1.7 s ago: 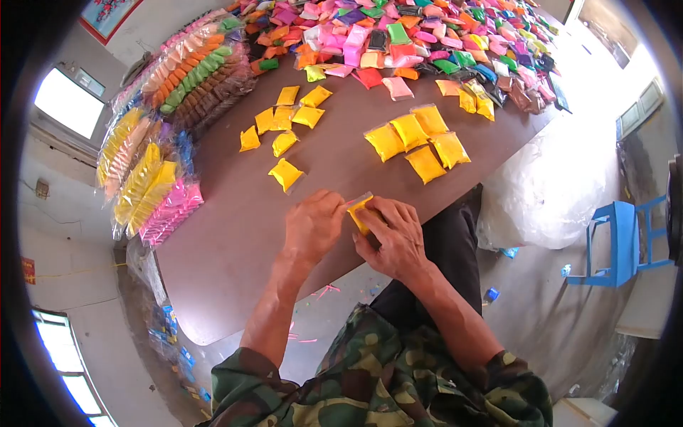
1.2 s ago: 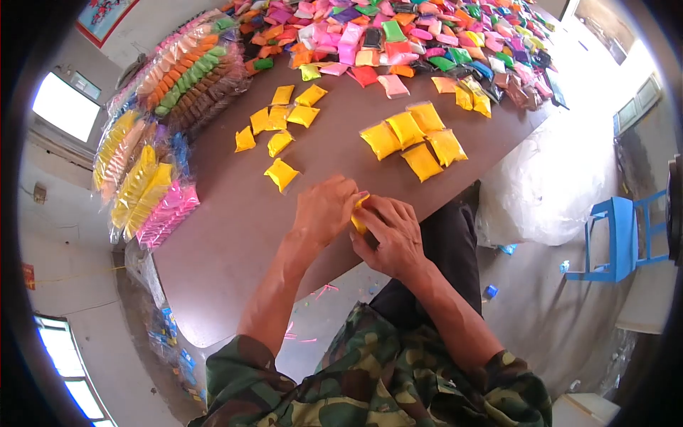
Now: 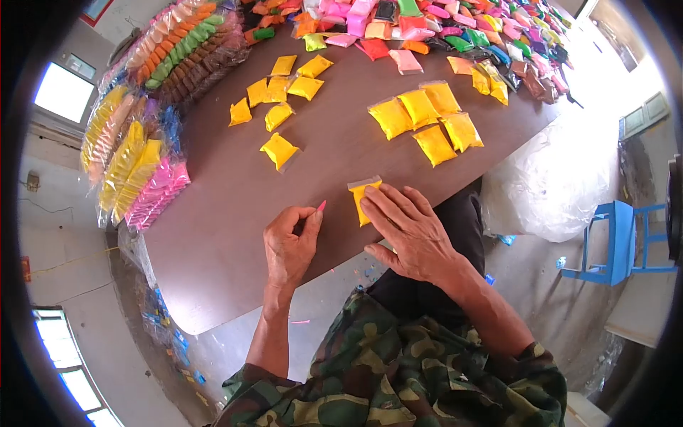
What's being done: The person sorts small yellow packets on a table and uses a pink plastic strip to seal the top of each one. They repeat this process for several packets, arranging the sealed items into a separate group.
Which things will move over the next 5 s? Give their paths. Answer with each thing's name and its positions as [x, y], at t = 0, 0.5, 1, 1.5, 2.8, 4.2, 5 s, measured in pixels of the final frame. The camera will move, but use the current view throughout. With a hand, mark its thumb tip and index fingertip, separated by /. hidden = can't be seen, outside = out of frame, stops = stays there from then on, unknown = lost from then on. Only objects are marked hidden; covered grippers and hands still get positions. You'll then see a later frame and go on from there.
pink plastic strip: [321, 207] [320, 205] [321, 203] [321, 205] [354, 198] [341, 202] [349, 203]
left hand: [317, 214]/[312, 216] [317, 212]/[312, 212] [318, 210]/[313, 211] [318, 211]/[313, 211] [349, 204]/[344, 200] [334, 208]/[332, 203] [342, 215]/[342, 209]
right hand: [371, 245]/[365, 203] [361, 248]/[365, 199] [357, 250]/[359, 200] [359, 246]/[361, 206] [366, 234]/[367, 211] [375, 221]/[377, 205] [360, 222]/[364, 202]

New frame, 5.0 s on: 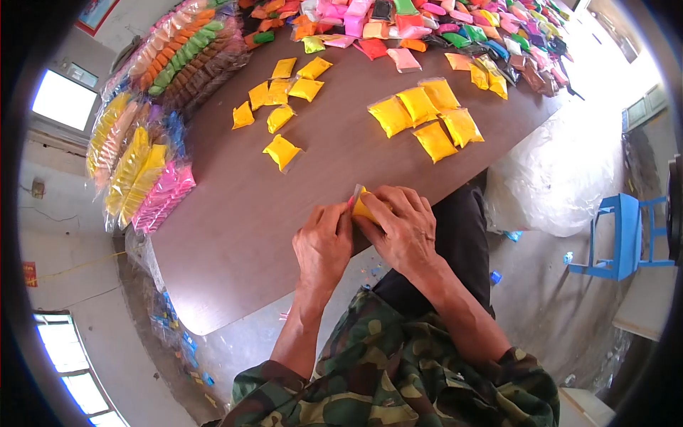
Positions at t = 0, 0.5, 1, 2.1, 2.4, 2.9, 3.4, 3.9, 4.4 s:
pink plastic strip: [351, 201] [341, 199] [348, 195] [328, 196] stops
small yellow packet: [362, 205] [364, 207] [367, 209] [384, 200] [407, 185] [420, 171] [433, 140] [434, 136] [435, 135]
left hand: [345, 213]/[345, 207] [334, 209]/[335, 204] [344, 206]/[344, 203] [323, 204]/[321, 199] stops
right hand: [363, 219]/[366, 199] [362, 217]/[364, 195] [363, 215]/[367, 195] [397, 212]/[400, 194] [425, 186]/[425, 182] [429, 177]/[444, 168] [438, 142]/[454, 143] [430, 159]/[444, 148] [428, 160]/[441, 143]

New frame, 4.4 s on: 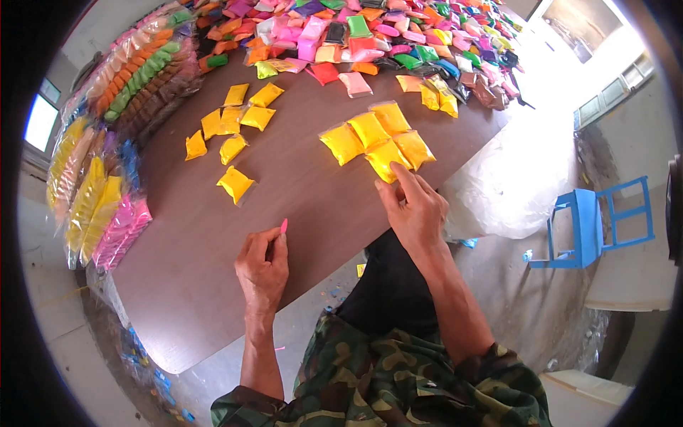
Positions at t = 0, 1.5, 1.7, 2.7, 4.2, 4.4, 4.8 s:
pink plastic strip: [284, 227] [228, 237] [230, 238] [228, 237] [308, 224] [312, 222] [306, 216]
small yellow packet: [236, 185] [290, 227] [290, 233] [302, 231] [322, 235] stops
left hand: [281, 235]/[277, 232] [227, 246]/[224, 243] [229, 247]/[225, 246] [225, 244]/[224, 243] [309, 233]/[306, 228] [309, 229]/[309, 225] [301, 222]/[299, 222]
right hand: [382, 185]/[393, 168] [298, 259]/[284, 221] [297, 266]/[285, 224] [312, 268]/[298, 227] [321, 254]/[318, 233] stops

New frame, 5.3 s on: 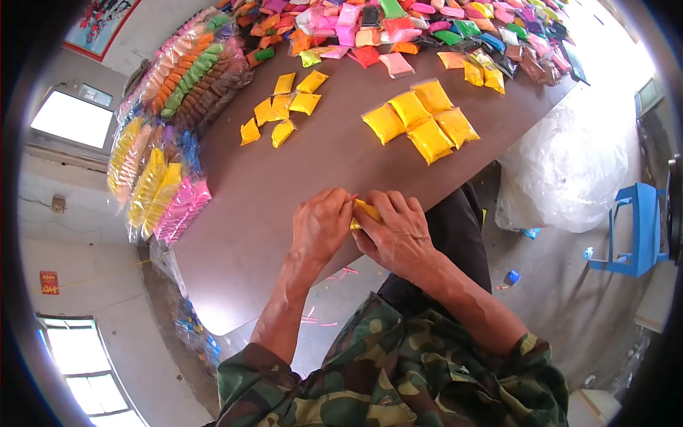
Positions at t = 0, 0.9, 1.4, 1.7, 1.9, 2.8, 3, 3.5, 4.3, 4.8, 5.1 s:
left hand: [348, 202]/[343, 205] [352, 201]/[343, 204] [347, 204]/[341, 207] [346, 214]/[340, 218] [350, 211]/[341, 218] [345, 215]/[344, 217] [344, 215]/[343, 215] [348, 214]/[347, 215] [346, 215]/[343, 221] [346, 215]/[346, 217] [349, 211]/[347, 216]

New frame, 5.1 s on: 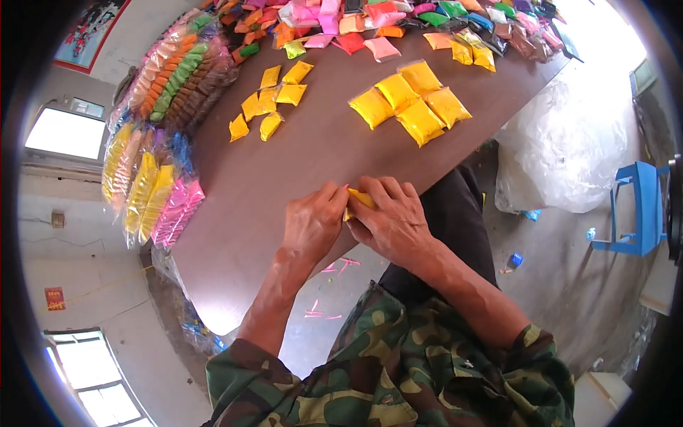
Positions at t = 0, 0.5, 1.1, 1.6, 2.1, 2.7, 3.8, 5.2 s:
pink plastic strip: [347, 187] [334, 184] [321, 226] [329, 223] [336, 220] [346, 238] [346, 249] [327, 237]
small yellow packet: [359, 201] [358, 204] [366, 228] [354, 216] [373, 189] [370, 191] [371, 188] [390, 133]
left hand: [340, 199]/[339, 204] [328, 192]/[327, 191] [340, 214]/[337, 209] [330, 195]/[330, 210] [334, 224]/[320, 214] [342, 261]/[333, 239] [335, 252]/[331, 247] [320, 246]/[316, 243]
right hand: [355, 222]/[351, 200] [357, 222]/[352, 204] [360, 244]/[351, 233] [358, 235]/[351, 223] [372, 208]/[372, 180] [379, 240]/[375, 193] [381, 242]/[368, 198] [392, 186]/[388, 154]

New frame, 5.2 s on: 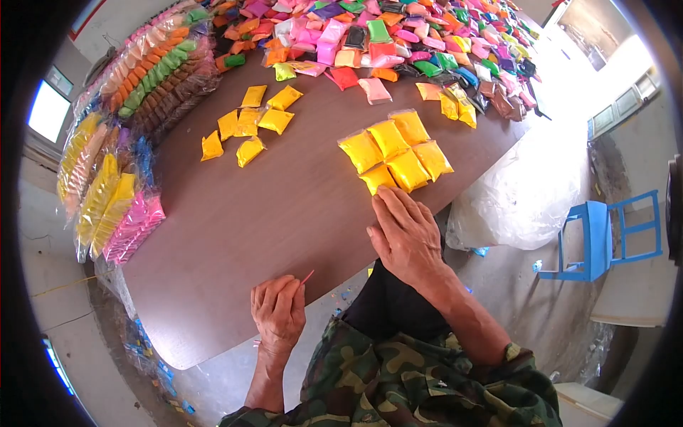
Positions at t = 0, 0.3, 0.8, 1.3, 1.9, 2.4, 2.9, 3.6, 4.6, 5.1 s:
pink plastic strip: [306, 278] [305, 279] [215, 252] stops
small yellow packet: [250, 152] [250, 152] [250, 152] [251, 169] [313, 234] [319, 224] [322, 228] [330, 225] [326, 228] [325, 228]
left hand: [299, 286]/[296, 283] [299, 286]/[295, 284] [213, 261]/[211, 260] stops
right hand: [375, 231]/[376, 201] [375, 229]/[378, 203] [281, 199]/[271, 173] [256, 180]/[246, 165] [314, 264]/[305, 233] [304, 274]/[306, 223] [307, 283]/[308, 231] [316, 287]/[322, 234] [317, 273]/[327, 222] [318, 271]/[325, 221]

